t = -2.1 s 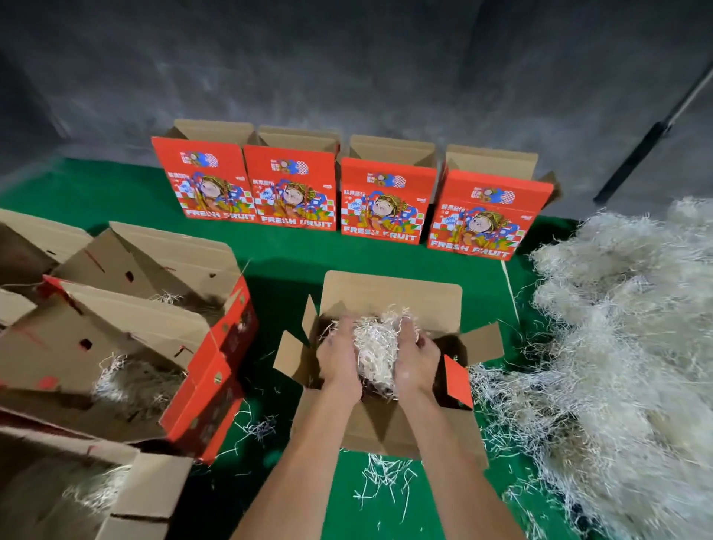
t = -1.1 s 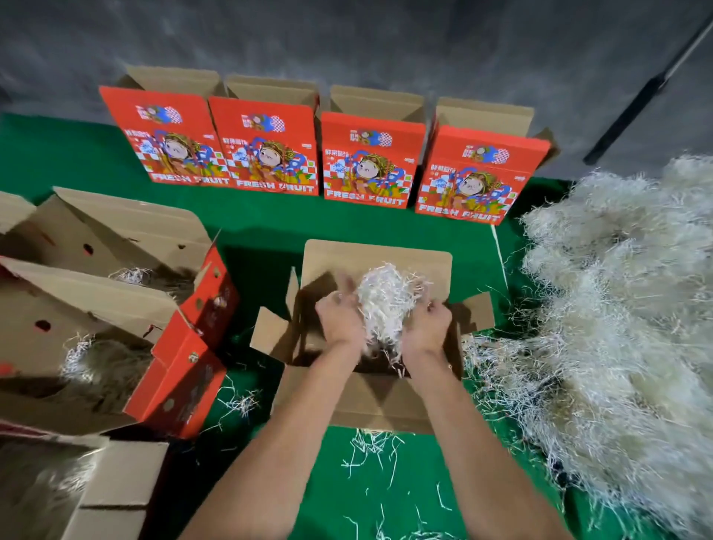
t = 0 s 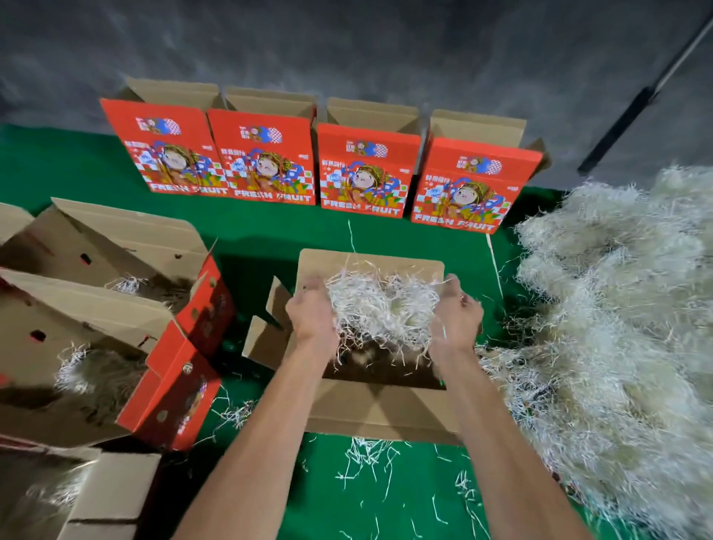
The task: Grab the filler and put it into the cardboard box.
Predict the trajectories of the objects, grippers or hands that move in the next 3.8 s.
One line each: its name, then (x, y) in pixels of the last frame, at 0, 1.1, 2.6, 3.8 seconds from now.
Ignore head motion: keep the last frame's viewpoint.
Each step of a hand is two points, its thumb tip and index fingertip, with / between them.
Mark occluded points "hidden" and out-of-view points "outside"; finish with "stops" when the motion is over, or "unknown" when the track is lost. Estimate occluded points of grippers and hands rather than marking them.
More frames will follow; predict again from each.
bunch of white shredded paper filler: (381, 312) (369, 275) (362, 296) (375, 317)
left hand: (311, 290)/(301, 290) (327, 224)/(340, 245) (356, 274)/(353, 290) (314, 259)/(323, 289)
right hand: (455, 280)/(444, 302) (417, 232)/(405, 265) (372, 289)/(363, 290) (446, 263)/(428, 296)

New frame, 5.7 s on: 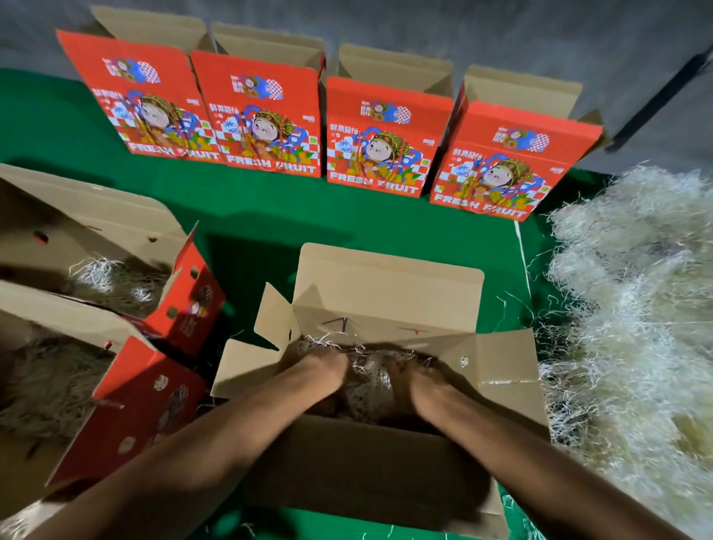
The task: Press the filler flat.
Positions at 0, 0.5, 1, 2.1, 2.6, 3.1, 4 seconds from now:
bunch of white shredded paper filler: (365, 384) (373, 376) (373, 371) (368, 380) (373, 382) (360, 374) (361, 368)
left hand: (331, 366)/(330, 361) (368, 373)/(364, 353) (371, 367)/(354, 328) (356, 348)/(349, 339) (335, 358)/(349, 339) (336, 363)/(329, 360) (334, 361)/(341, 336)
right hand: (403, 390)/(398, 365) (376, 376)/(383, 357) (385, 357)/(392, 368) (422, 376)/(424, 370) (426, 351)/(415, 361) (367, 388)/(364, 378) (393, 370)/(381, 367)

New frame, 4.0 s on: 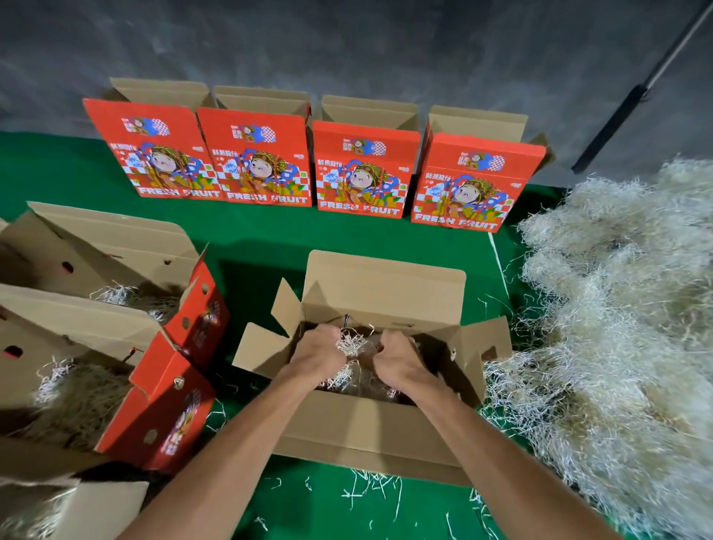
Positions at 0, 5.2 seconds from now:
bunch of white shredded paper filler: (356, 362) (353, 377)
right hand: (386, 362)/(374, 360) (386, 379)/(385, 374)

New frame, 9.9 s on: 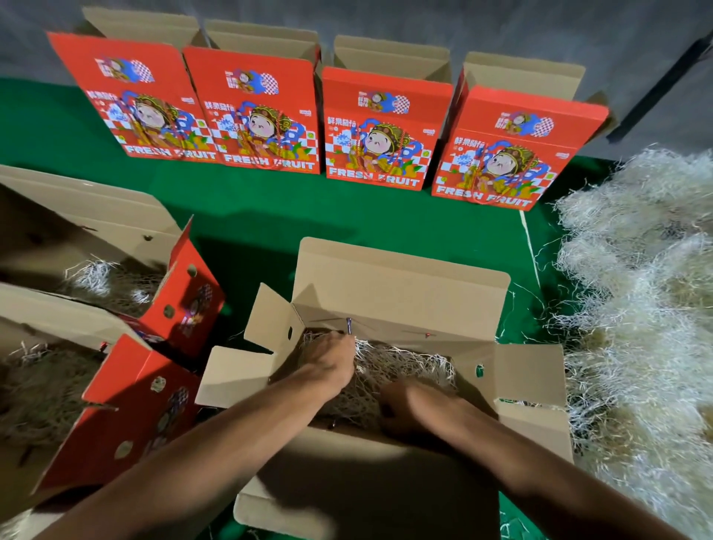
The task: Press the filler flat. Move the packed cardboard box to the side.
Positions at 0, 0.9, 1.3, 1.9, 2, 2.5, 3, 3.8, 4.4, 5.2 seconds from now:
open red cardboard fruit box: (384, 401) (384, 401) (384, 401) (384, 401) (384, 401) (384, 401) (384, 401) (384, 401) (402, 414) (289, 386)
left hand: (344, 359)/(346, 349) (325, 367)/(330, 348) (328, 357)/(334, 350) (322, 386)/(319, 379) (336, 378)/(332, 371) (331, 352)/(326, 350) (327, 377)/(319, 369) (356, 336)/(351, 339) (398, 522)/(402, 436) (271, 387)/(289, 372)
right hand: (385, 410)/(391, 408) (432, 383)/(430, 370) (435, 374)/(428, 368) (423, 400)/(424, 396) (419, 388)/(418, 385) (413, 370)/(415, 367) (418, 388)/(423, 381) (432, 330)/(436, 337) (498, 375)/(528, 344) (396, 349)/(396, 360)

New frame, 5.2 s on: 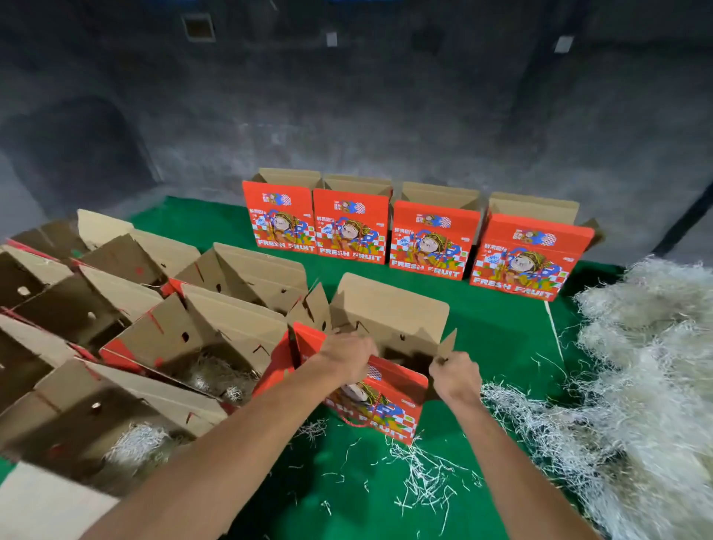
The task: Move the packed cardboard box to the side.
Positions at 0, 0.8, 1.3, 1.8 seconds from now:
open red cardboard fruit box: (373, 367) (319, 332) (274, 304) (264, 293)
left hand: (363, 367)/(372, 362) (322, 330)/(332, 322) (318, 313)/(306, 320) (315, 294)/(315, 301)
right hand: (437, 361)/(436, 371) (379, 329)/(381, 336) (346, 306)/(338, 316) (324, 302)/(320, 306)

